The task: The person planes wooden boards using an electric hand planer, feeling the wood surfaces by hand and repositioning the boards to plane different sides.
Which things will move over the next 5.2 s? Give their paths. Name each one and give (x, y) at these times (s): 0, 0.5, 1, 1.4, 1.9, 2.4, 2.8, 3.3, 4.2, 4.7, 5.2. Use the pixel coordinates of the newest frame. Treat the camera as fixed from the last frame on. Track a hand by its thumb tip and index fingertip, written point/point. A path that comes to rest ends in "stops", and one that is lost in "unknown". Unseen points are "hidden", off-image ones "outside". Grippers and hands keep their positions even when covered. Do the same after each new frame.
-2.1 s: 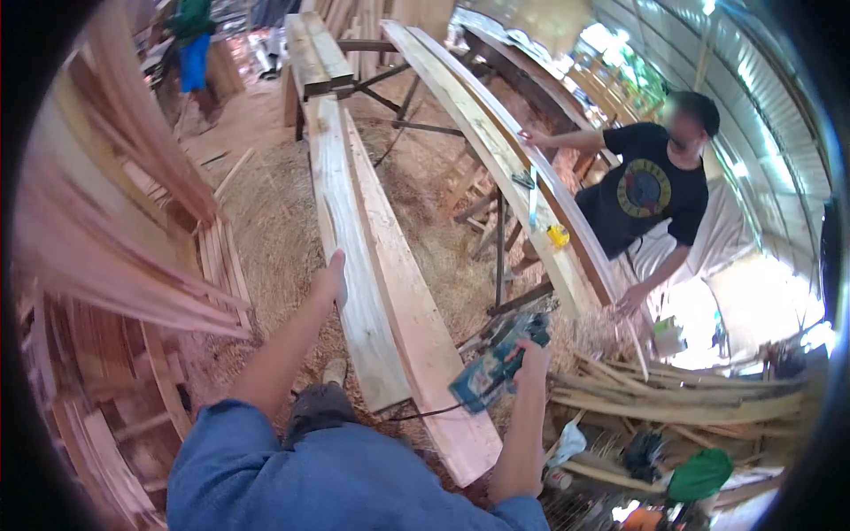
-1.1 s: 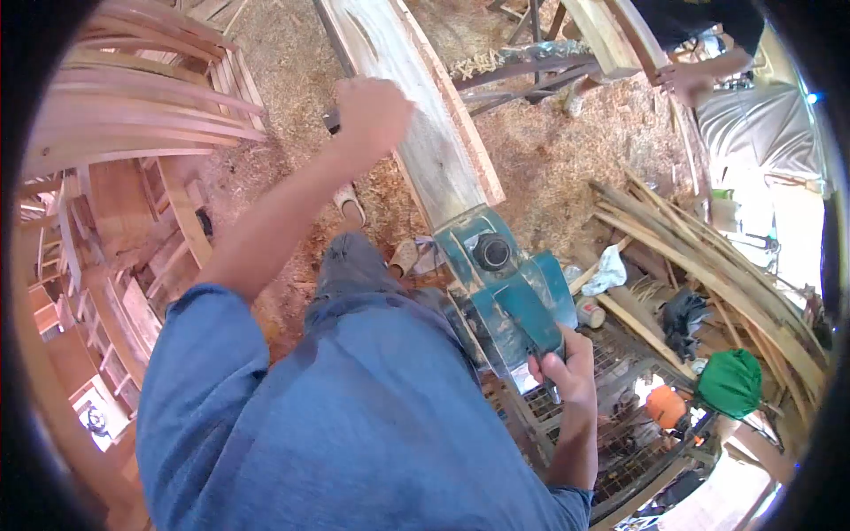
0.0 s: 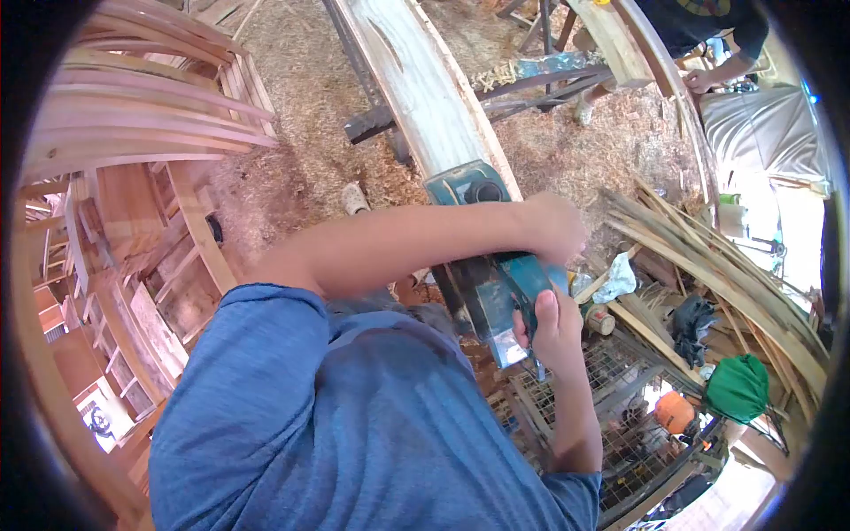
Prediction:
teal electric hand planer: (494, 265) (445, 171) (410, 90) (379, 31) outside outside outside outside outside (426, 64) (523, 269)
left hand: (564, 252)/(559, 246) (542, 144)/(528, 143) (502, 63)/(494, 68) (464, 5)/(457, 14) outside outside outside outside outside (455, 5)/(457, 8) (582, 252)/(576, 237)
right hand: (541, 287)/(521, 299) (483, 144)/(469, 187) (422, 32)/(420, 78) outside/(385, 16) outside outside outside outside outside (395, 5)/(417, 45) (580, 298)/(559, 311)

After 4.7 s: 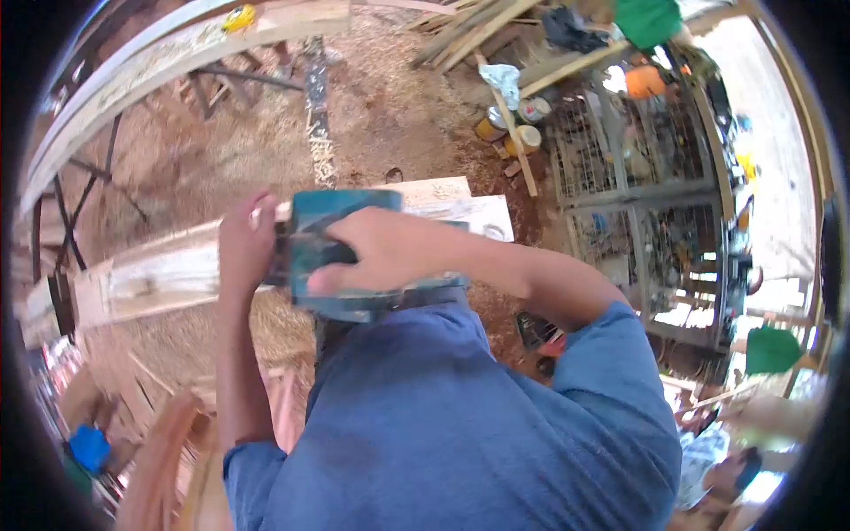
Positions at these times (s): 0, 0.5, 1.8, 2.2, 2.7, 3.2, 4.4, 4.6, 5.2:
teal electric hand planer: (356, 255) (522, 211) (416, 224) (321, 243) (215, 266) (161, 277) (104, 293) (98, 295) (193, 269)
left hand: (272, 201)/(265, 195) (525, 159)/(510, 157) (413, 154)/(406, 154) (317, 167)/(316, 163) (203, 189)/(209, 184) (161, 194)/(166, 201) unknown
right hand: (319, 287)/(342, 263) (564, 183)/(562, 196) (426, 189)/(456, 202) (302, 207)/(340, 227) (171, 241)/(208, 256) (121, 264)/(150, 270) unknown

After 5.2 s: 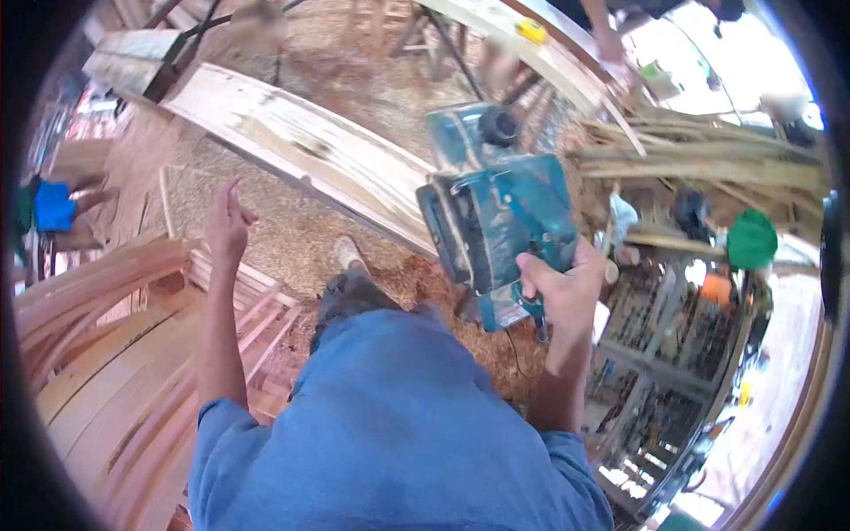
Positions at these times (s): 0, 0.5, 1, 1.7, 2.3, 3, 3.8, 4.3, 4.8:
teal electric hand planer: (498, 215) (670, 382) (670, 356) (578, 208) (565, 199) (560, 200) (561, 201) (565, 206) (612, 240)
long pale grey-streaked wooden board: (352, 166) (352, 166) (352, 166) (352, 166) (415, 218) (410, 209) (432, 224) (457, 231) (487, 250)
left hand: (239, 199)/(240, 182) (487, 256)/(494, 232) (514, 262)/(508, 228) (534, 348)/(517, 343) (576, 330)/(562, 340) (556, 306)/(529, 318) (554, 305)/(529, 314) (554, 306)/(532, 318) (545, 308)/(526, 327)
right hand: (521, 260)/(528, 240) (669, 408)/(674, 406) (679, 359)/(680, 358) (586, 175)/(587, 178) (571, 170)/(567, 173) (571, 169)/(568, 174) (571, 170)/(566, 179) (578, 175)/(574, 180) (622, 229)/(619, 222)

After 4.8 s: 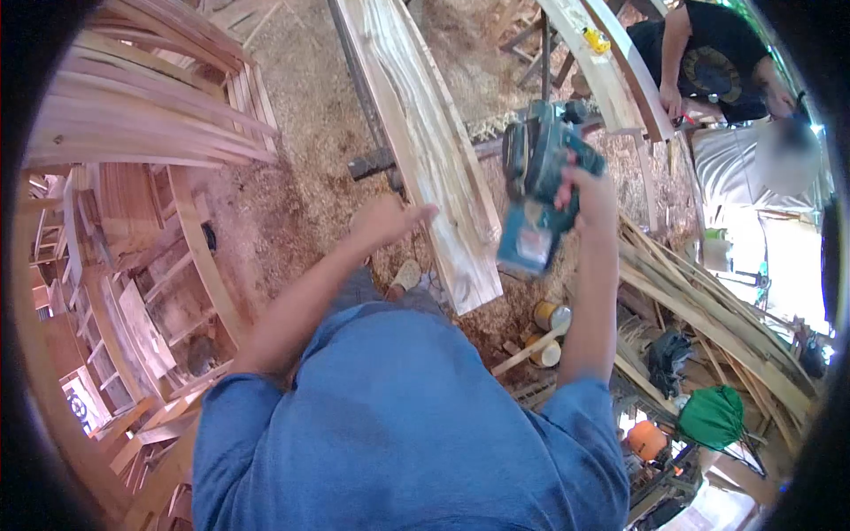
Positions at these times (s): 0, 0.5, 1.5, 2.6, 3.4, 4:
teal electric hand planer: (547, 179) (500, 330) (470, 273) (409, 85) (373, 6) outside
long pale grey-streaked wooden board: (412, 106) (384, 33) stops
left hand: (426, 204)/(397, 221) (580, 307)/(575, 282) (539, 265)/(532, 257) (467, 41)/(459, 48) outside outside
right hand: (565, 168)/(566, 163) (524, 382)/(529, 359) (485, 315)/(492, 295) (391, 47)/(399, 46) outside outside

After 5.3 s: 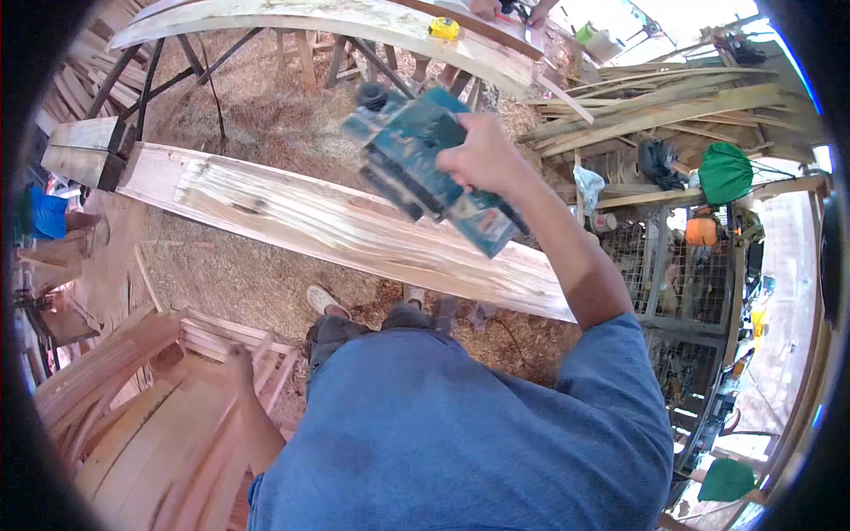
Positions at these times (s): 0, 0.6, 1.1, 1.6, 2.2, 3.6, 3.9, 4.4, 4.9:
teal electric hand planer: (428, 162) (484, 164) (491, 175) stops
long pale grey-streaked wooden board: (345, 226) (345, 226) (345, 226) (389, 223) (373, 244) (453, 263) (456, 274) (519, 280) (499, 284)
left hand: (245, 345)/(248, 350) (360, 381)/(357, 390) (372, 389)/(372, 393) (392, 379)/(389, 382) (524, 347)/(511, 334) (608, 316)/(585, 325) (608, 319)/(585, 328) (591, 319)/(575, 290) (614, 309)/(593, 299)
right hand: (437, 159)/(436, 150) (492, 141)/(493, 150) (519, 195)/(527, 182) (547, 319)/(550, 275) (558, 358)/(535, 323) (600, 319)/(600, 300) (599, 318)/(600, 298) (604, 325)/(604, 300) (615, 318)/(614, 296)

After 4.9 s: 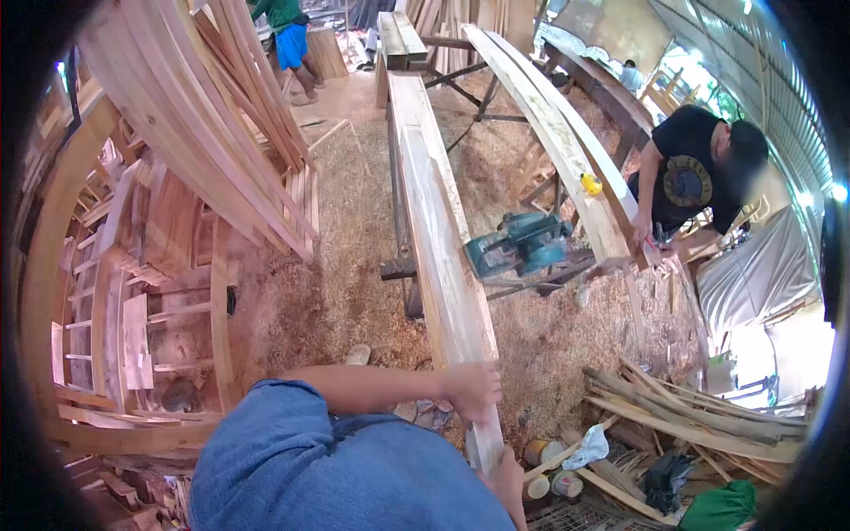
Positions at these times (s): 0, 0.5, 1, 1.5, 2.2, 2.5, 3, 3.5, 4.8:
teal electric hand planer: (521, 246) (521, 246) (517, 241) (544, 331) (465, 346) (464, 331) (460, 304) (442, 241) (423, 142)
long pale grey-streaked wooden board: (444, 252) (431, 165) (420, 132) (430, 178) stops
left hand: (486, 426)/(483, 395) (456, 204)/(443, 180) (447, 194)/(441, 172) (447, 194)/(442, 172) (537, 338)/(524, 333) (534, 326)/(521, 324) (529, 291)/(518, 290) (507, 227)/(500, 231) (469, 133)/(467, 139)
right hand: (476, 470)/(501, 454) (448, 278)/(471, 264) (538, 218)/(535, 223) (553, 335)/(558, 335) (503, 325)/(482, 355) (501, 313)/(483, 344) (496, 271)/(481, 304) (471, 198)/(460, 230) (436, 98)/(427, 118)

